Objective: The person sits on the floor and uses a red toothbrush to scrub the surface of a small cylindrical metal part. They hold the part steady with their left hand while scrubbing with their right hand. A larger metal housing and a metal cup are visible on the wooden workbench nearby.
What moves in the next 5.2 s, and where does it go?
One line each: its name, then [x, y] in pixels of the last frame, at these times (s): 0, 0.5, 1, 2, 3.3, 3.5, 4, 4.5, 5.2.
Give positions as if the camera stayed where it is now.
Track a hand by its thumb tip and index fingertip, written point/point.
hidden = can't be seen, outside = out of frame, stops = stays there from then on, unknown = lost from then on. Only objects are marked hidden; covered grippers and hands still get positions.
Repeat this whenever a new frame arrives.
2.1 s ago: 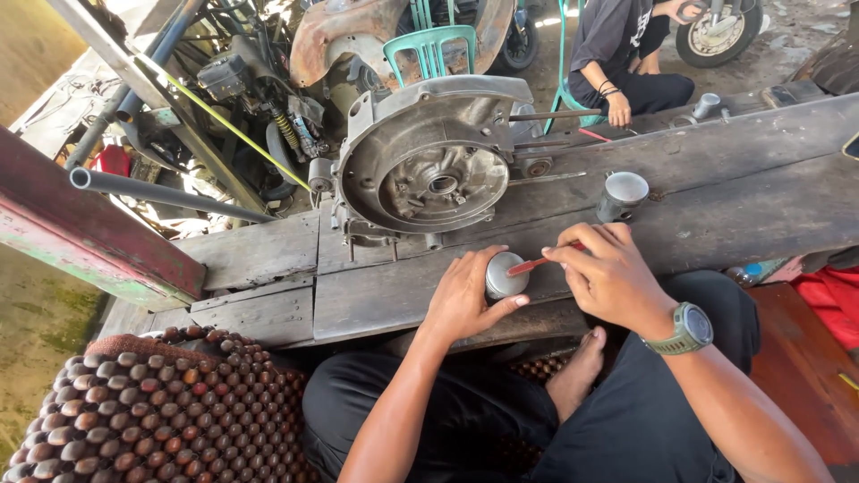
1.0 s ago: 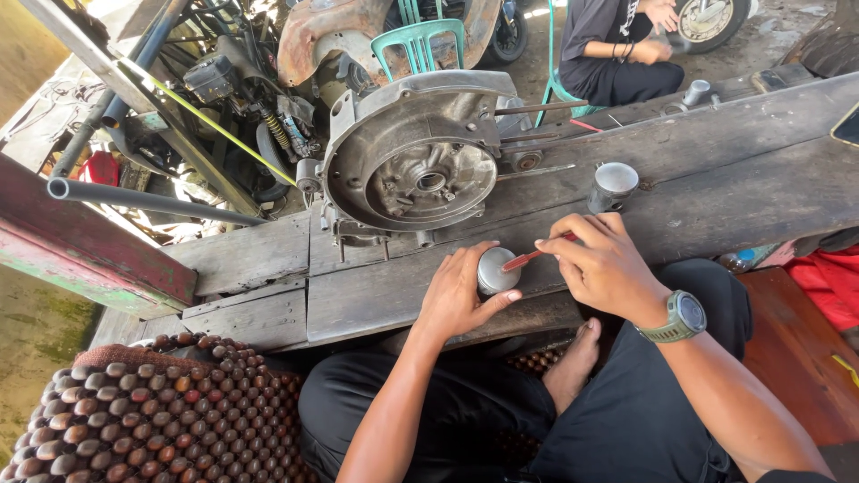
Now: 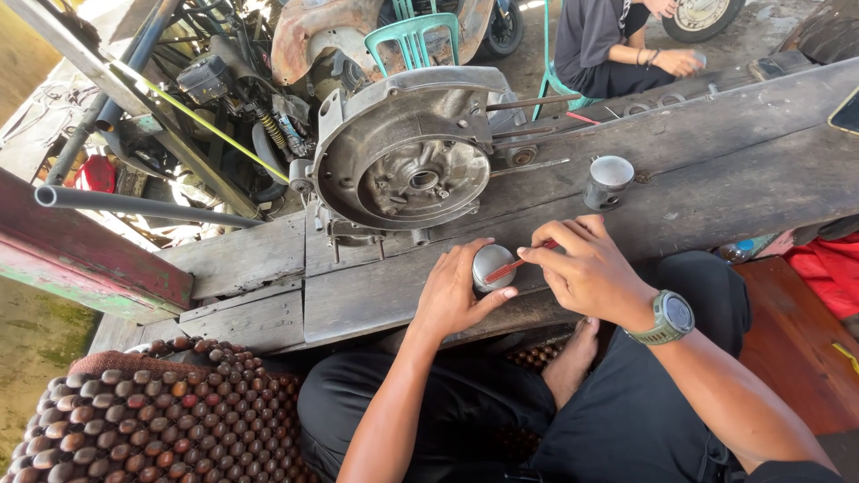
right hand: [544, 257]/[530, 262] [557, 248]/[544, 251] [552, 252]/[539, 255] [551, 250]/[538, 255] [549, 255]/[534, 257] [552, 250]/[540, 255] [554, 249]/[543, 253] [541, 260]/[530, 267] [545, 258]/[532, 262]

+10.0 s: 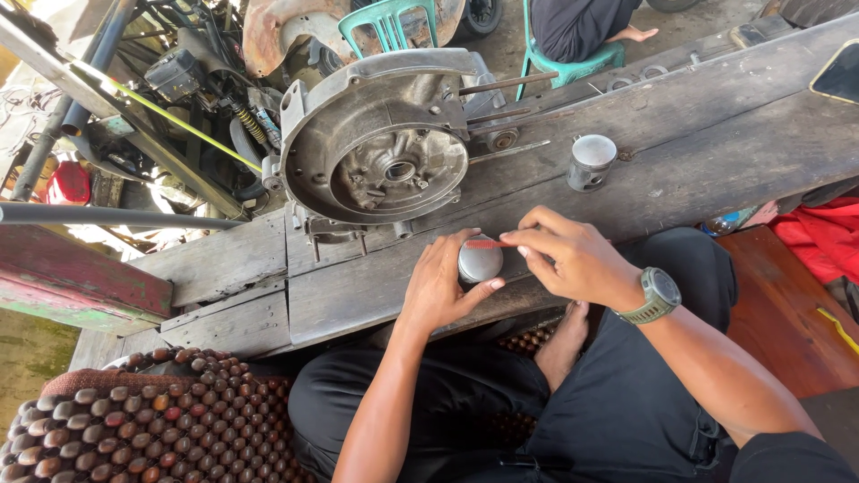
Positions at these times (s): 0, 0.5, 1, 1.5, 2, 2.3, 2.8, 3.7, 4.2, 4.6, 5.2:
red toothbrush: [530, 243] [532, 244] [522, 259] [531, 247] [538, 236] [536, 234] [531, 238] [534, 234] [531, 241] [529, 242] [534, 234]
right hand: [527, 247]/[509, 247] [527, 249]/[509, 248] [514, 263]/[491, 262] [524, 253]/[502, 247] [535, 243]/[515, 239] [530, 242]/[513, 242] [527, 246]/[510, 249] [529, 242]/[513, 244] [528, 250]/[511, 251] [526, 251]/[508, 253] [531, 245]/[513, 245]

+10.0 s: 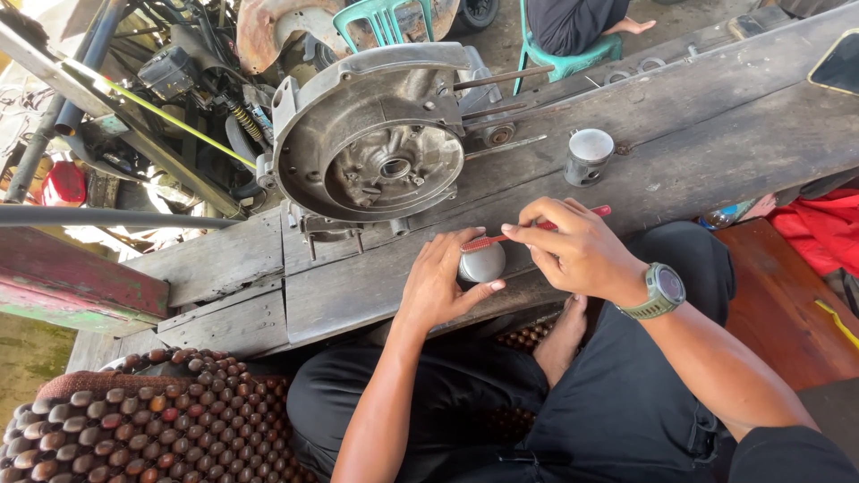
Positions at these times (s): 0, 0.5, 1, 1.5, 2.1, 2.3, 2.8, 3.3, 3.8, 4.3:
red toothbrush: [536, 228] [525, 241] [519, 250] [531, 233] [522, 242] [527, 238] [527, 236] [528, 237] [530, 233] [523, 243]
right hand: [530, 238]/[511, 238] [520, 250]/[505, 258] [512, 256]/[499, 264] [526, 242]/[511, 246] [517, 248]/[504, 256] [520, 245]/[505, 248] [522, 244]/[505, 246] [524, 244]/[506, 247] [524, 242]/[507, 244] [516, 251]/[503, 257]

